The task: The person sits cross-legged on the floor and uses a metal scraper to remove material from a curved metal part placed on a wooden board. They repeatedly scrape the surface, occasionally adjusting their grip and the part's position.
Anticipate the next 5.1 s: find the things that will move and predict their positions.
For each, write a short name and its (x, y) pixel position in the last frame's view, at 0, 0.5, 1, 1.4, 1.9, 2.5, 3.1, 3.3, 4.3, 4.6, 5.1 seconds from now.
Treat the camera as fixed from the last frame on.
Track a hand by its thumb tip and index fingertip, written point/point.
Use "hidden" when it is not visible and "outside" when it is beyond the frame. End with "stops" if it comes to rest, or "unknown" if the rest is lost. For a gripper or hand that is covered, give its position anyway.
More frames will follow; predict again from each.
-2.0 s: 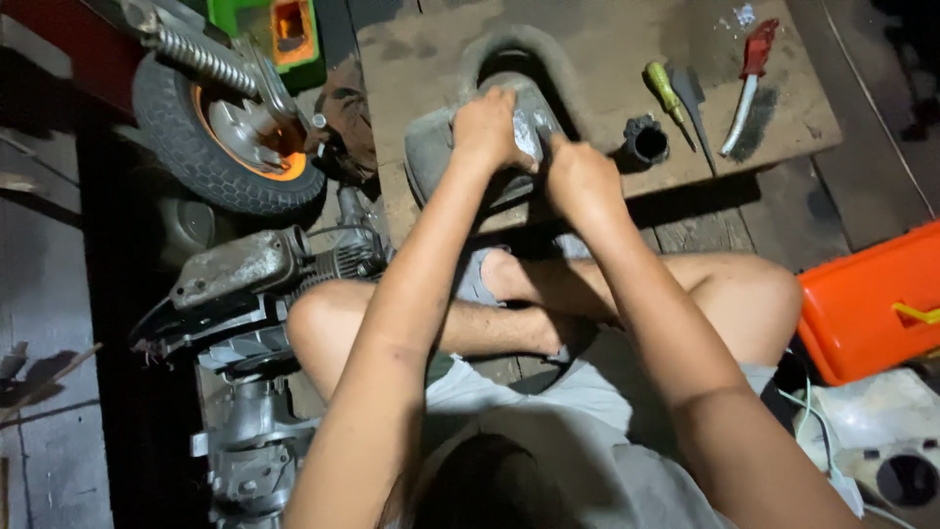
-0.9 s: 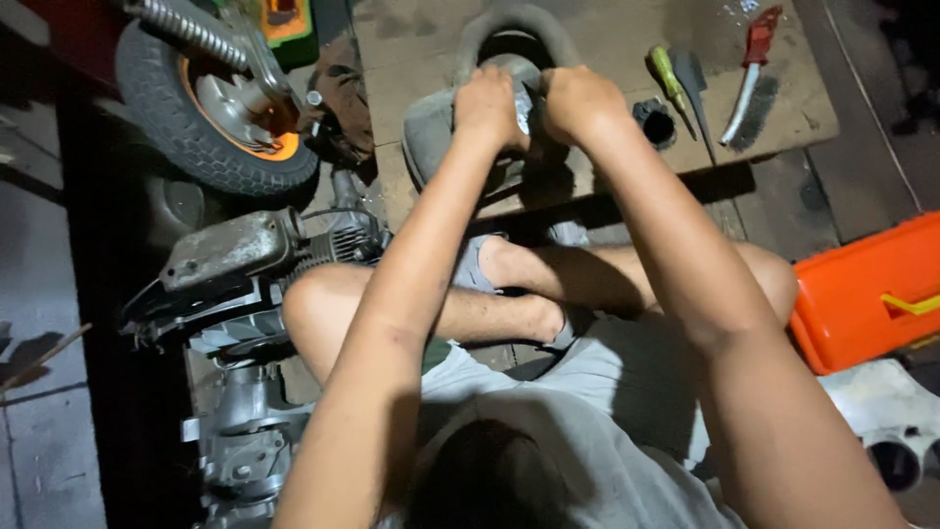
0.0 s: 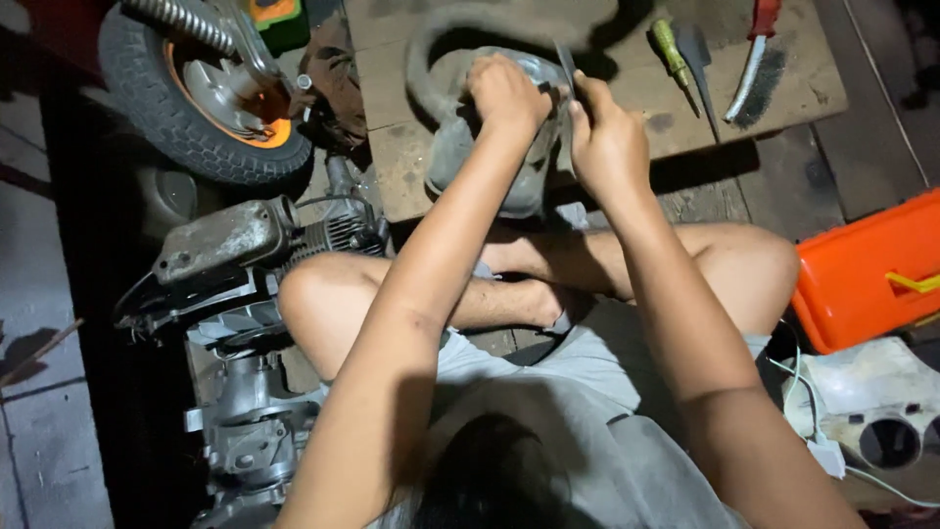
grey metal exhaust muffler with curved pipe: (485, 125) (541, 113) (537, 95) (528, 87) stops
flat metal scraper: (567, 73) (580, 135) (586, 95) (526, 124) (519, 126) (527, 131) (531, 129) (522, 128) (502, 135) (517, 136) (502, 145)
left hand: (565, 89)/(485, 64) (529, 80)/(471, 79) (506, 128)/(461, 95) (480, 141)/(460, 98) (484, 145)/(462, 86) (488, 142)/(465, 87) (479, 145)/(464, 93) (479, 144)/(463, 91) (475, 147)/(462, 92) stops
right hand: (577, 105)/(578, 78) (584, 162)/(588, 135) (603, 127)/(601, 92) (548, 163)/(537, 124) (566, 139)/(532, 124) (567, 161)/(538, 132) (575, 156)/(549, 133) (559, 156)/(539, 134) (538, 153)/(507, 139) (560, 157)/(530, 143) (540, 154)/(516, 143)

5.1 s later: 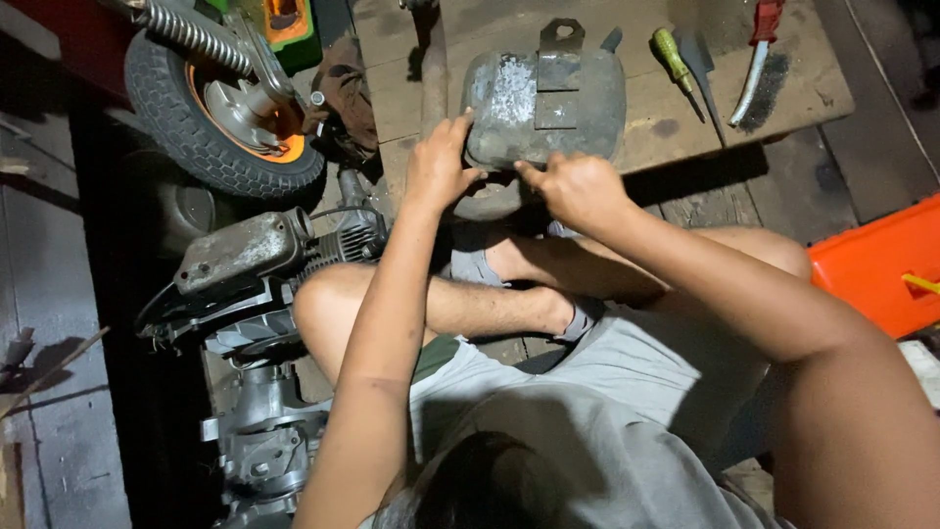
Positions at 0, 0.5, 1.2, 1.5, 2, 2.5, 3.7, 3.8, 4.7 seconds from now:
grey metal exhaust muffler with curved pipe: (533, 109) (531, 107) (518, 100) (515, 95) stops
flat metal scraper: (508, 172) (487, 153) (495, 157) (483, 154) (496, 164) (488, 154) (502, 171) (502, 173) (500, 154)
right hand: (546, 180)/(522, 170) (519, 170)/(494, 152) (527, 184)/(509, 155) (514, 178)/(497, 149) (522, 191)/(508, 162) (513, 177)/(503, 150) (520, 196)/(514, 172) (521, 196)/(514, 173) (515, 186)/(508, 156)

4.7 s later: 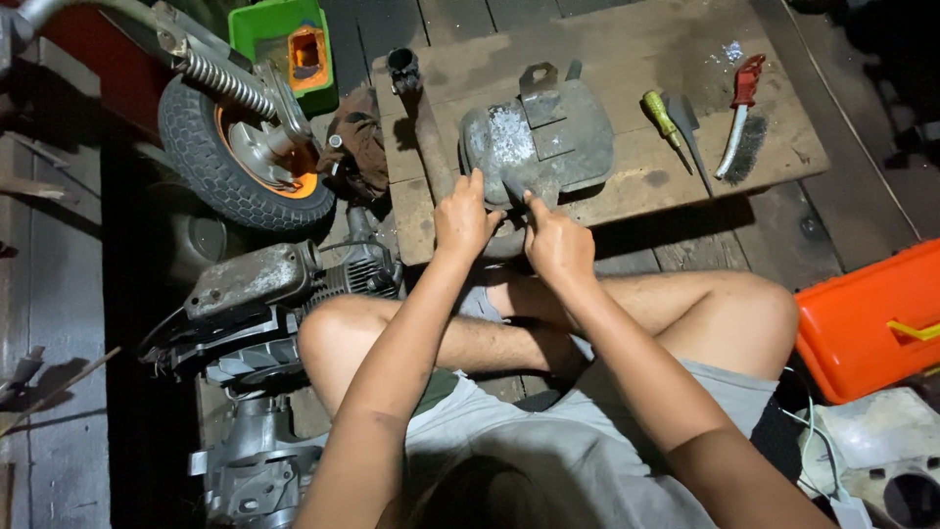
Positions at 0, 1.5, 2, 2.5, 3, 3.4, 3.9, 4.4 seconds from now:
flat metal scraper: (519, 197) (527, 197) (563, 181) (532, 203) (517, 210) (555, 182) (558, 181) (550, 176)
right hand: (532, 226)/(526, 199) (544, 222)/(539, 204) (581, 188)/(579, 176) (541, 200)/(550, 187) (526, 209)/(535, 199) (570, 187)/(577, 178) (583, 189)/(585, 166) (569, 160)/(554, 157)

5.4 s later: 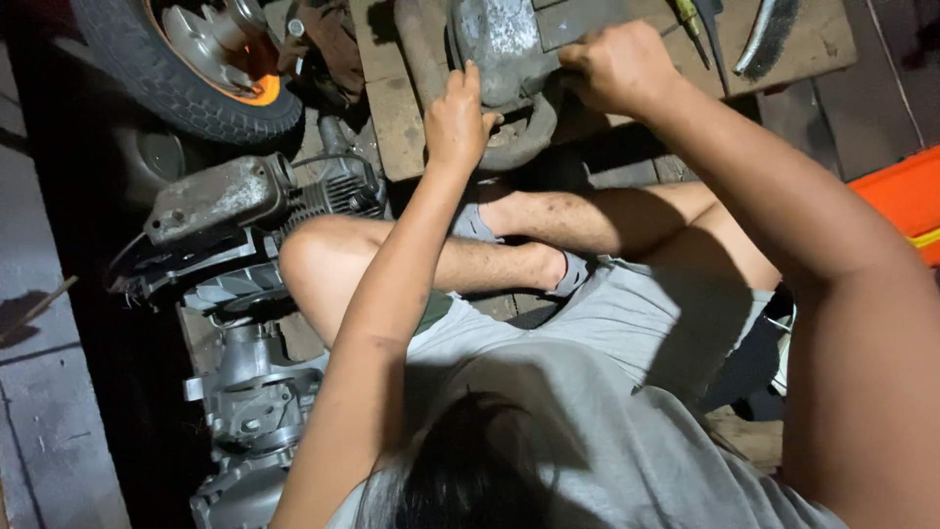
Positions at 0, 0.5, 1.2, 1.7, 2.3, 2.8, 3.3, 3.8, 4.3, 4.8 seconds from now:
grey metal exhaust muffler with curved pipe: (529, 38) (515, 45) (520, 43) (518, 44) (524, 37) (525, 51) (520, 51) stops
flat metal scraper: (558, 76) (552, 71) (552, 71) (547, 77) (540, 85) (537, 83) (550, 67) (539, 86) (537, 89) (531, 87)
right hand: (569, 71)/(562, 58) (566, 66)/(572, 50) (570, 58)/(578, 54) (578, 76)/(585, 62) (573, 74)/(574, 73) (573, 81)/(561, 74) (558, 80)/(562, 59) (569, 80)/(562, 77) (568, 98)/(549, 73) (552, 80)/(551, 77)

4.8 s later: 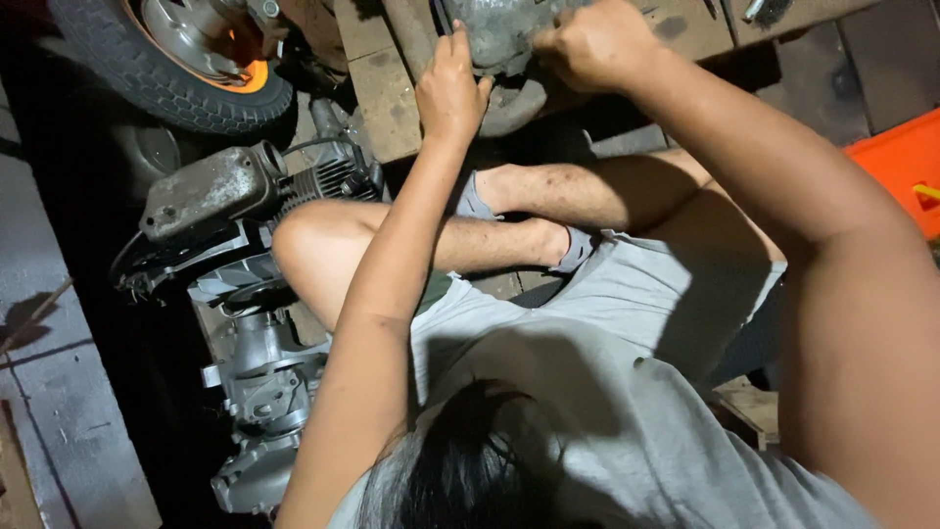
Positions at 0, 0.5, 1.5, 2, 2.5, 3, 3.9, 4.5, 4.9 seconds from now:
flat metal scraper: (526, 59) (513, 77) (531, 65) (497, 84) (517, 77) (543, 63) (509, 75) (520, 78) (520, 74)
left hand: (488, 74)/(455, 20) (473, 87)/(457, 27) (461, 86)/(458, 24) (467, 87)/(458, 25) (465, 87)/(454, 29) (465, 91)/(453, 32) (474, 94)/(452, 33) (459, 99)/(450, 37) (458, 96)/(448, 36)
right hand: (548, 50)/(547, 46) (532, 82)/(539, 74) (554, 67)/(561, 65) (522, 87)/(525, 82) (535, 84)/(548, 78) (563, 73)/(573, 66) (541, 79)/(525, 69) (549, 67)/(531, 72) (539, 66)/(539, 72)

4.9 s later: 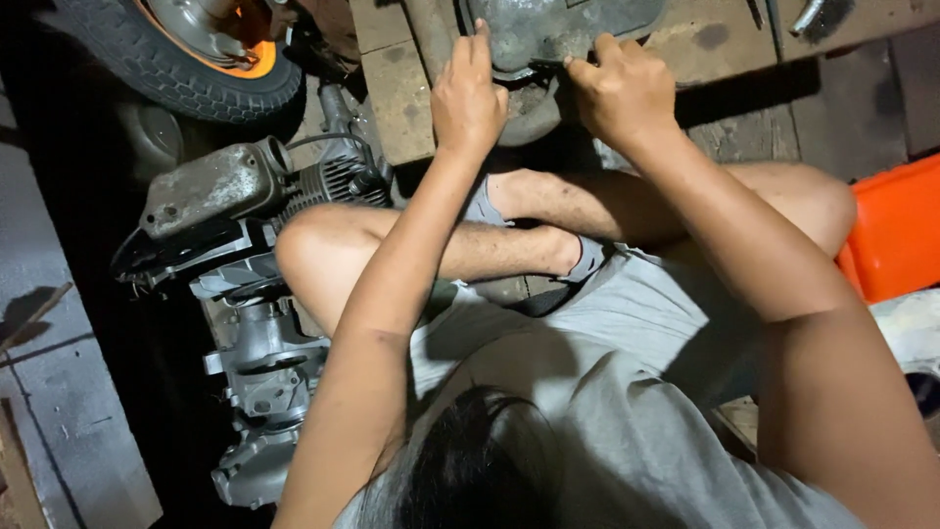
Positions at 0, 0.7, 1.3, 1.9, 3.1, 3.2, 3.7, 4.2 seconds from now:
flat metal scraper: (555, 68) (552, 68) (593, 23) (592, 24) (585, 60) (576, 60) (572, 59) (580, 57)
left hand: (485, 86)/(479, 21) (490, 86)/(480, 21) (490, 82)/(479, 17) (492, 83)/(478, 17) (497, 83)/(480, 20) stops
right hand: (577, 61)/(577, 67) (585, 83)/(576, 77) (607, 49)/(610, 27) (616, 21)/(627, 24) (632, 87)/(602, 66) (603, 83)/(591, 49) (597, 86)/(590, 47) (601, 76)/(593, 41)

